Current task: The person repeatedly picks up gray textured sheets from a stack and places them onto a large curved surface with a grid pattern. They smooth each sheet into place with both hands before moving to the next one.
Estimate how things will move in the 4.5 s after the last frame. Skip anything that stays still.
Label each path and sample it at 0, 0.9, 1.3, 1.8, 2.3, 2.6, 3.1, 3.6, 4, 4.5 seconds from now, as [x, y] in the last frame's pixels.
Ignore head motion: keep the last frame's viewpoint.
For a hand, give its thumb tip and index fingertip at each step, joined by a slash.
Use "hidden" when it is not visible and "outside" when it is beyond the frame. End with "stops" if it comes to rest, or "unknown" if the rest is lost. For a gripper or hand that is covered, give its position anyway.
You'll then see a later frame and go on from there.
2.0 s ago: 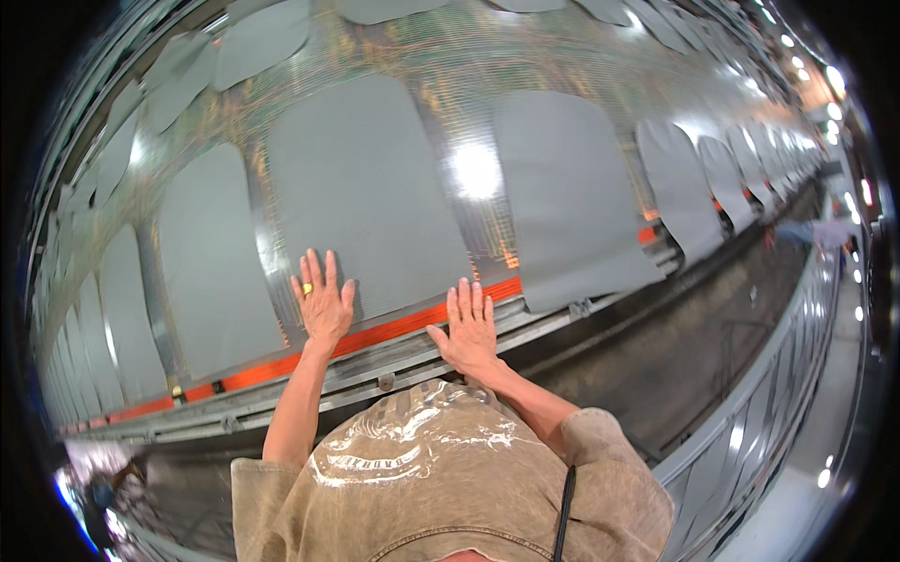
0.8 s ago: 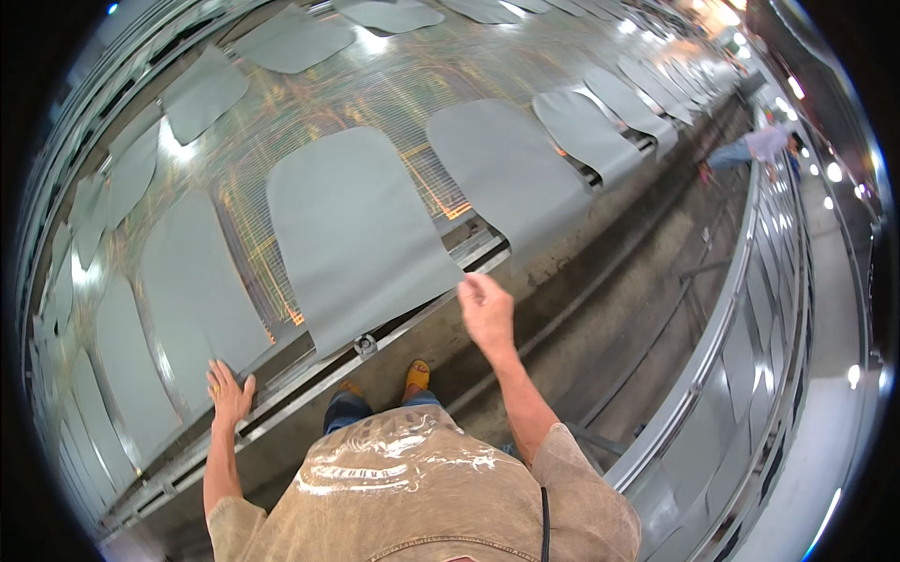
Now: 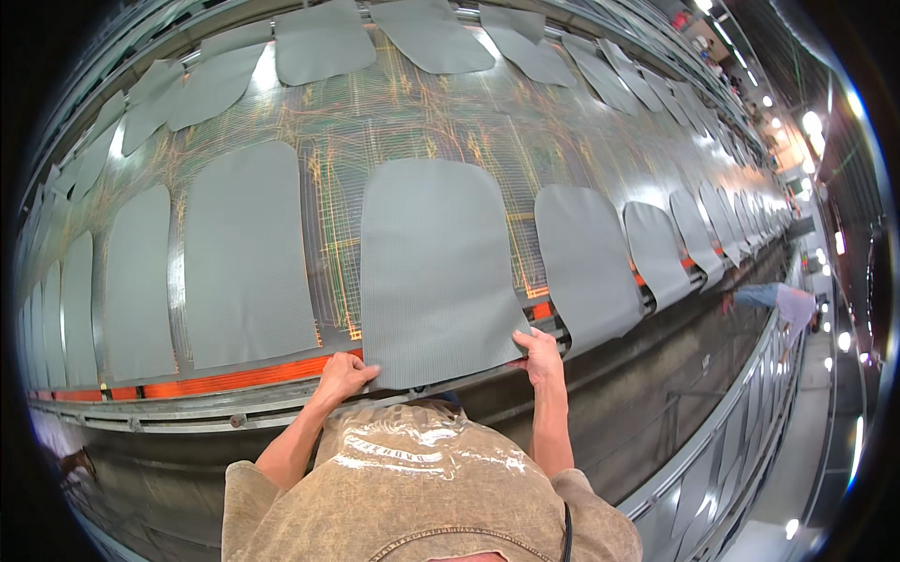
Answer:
gray textured sheet with rounded corners: [437, 267] [429, 234] [400, 127] [411, 75] [393, 208] [395, 216] [394, 223] stops
left hand: [375, 368]/[359, 383] [269, 275]/[284, 271] [234, 81]/[259, 83] [286, 43]/[304, 43] [331, 289]/[334, 297] [335, 304]/[334, 316] [336, 317]/[335, 326] [333, 326]/[330, 336] stops
right hand: [514, 330]/[510, 326] [651, 228]/[638, 215] [594, 62]/[574, 58] [575, 44]/[557, 37] [476, 261]/[470, 267] [478, 280]/[474, 289] [480, 292]/[477, 299] [483, 300]/[485, 306] stops

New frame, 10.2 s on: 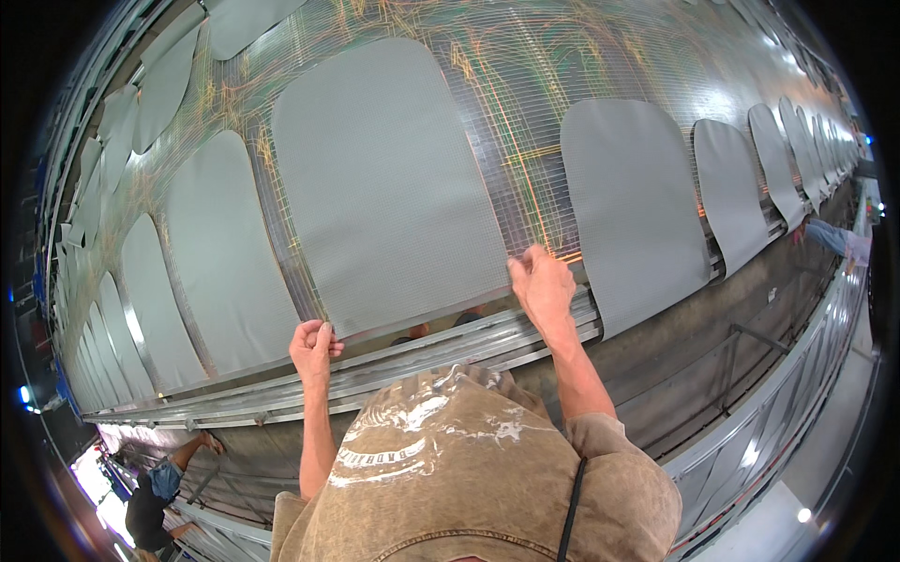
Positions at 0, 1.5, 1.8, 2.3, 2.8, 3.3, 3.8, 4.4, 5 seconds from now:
left hand: [325, 325]/[325, 326] [321, 324]/[323, 328] [312, 330]/[302, 323] [407, 278]/[397, 236] [345, 133]/[320, 108] [321, 122]/[296, 102] [333, 319]/[318, 309] [335, 282]/[346, 296] unknown
right hand: [507, 261]/[521, 261] [420, 201]/[433, 156] [394, 266]/[413, 213] [361, 214]/[351, 178] [381, 78]/[398, 47] [374, 197]/[388, 153] [508, 268]/[523, 250] [483, 232]/[479, 241] unknown

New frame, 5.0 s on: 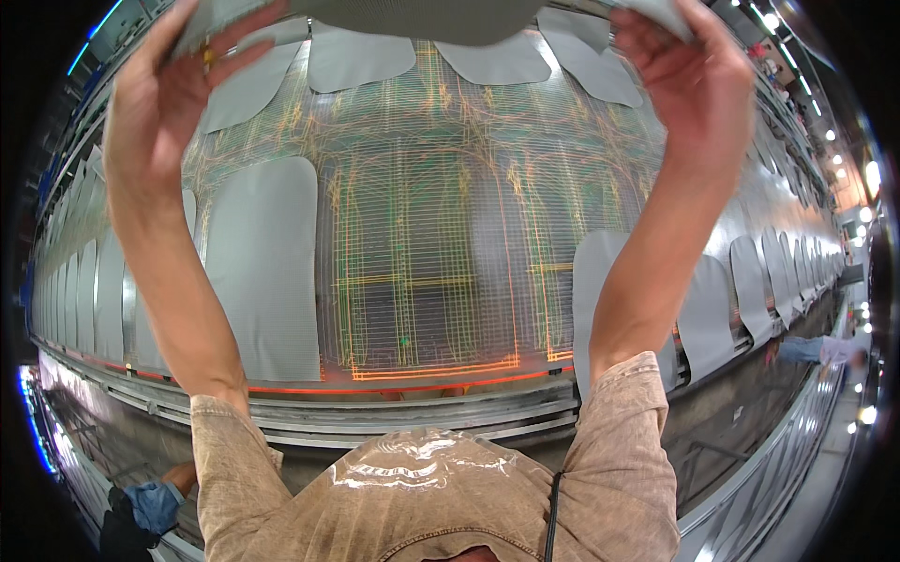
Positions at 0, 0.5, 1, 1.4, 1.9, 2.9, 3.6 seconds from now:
gray textured sheet with rounded corners: [429, 14] [427, 238] [419, 253] [417, 256] [418, 261] [416, 268] [414, 257]
left hand: [186, 23]/[237, 2] [347, 326]/[353, 340] [350, 352]/[349, 366] [349, 362]/[345, 373] [345, 366]/[341, 374] stops
right hand: [679, 19]/[650, 2] [507, 314]/[499, 321] [499, 347]/[496, 355] [502, 354]/[501, 361] [506, 358]/[506, 363] stops

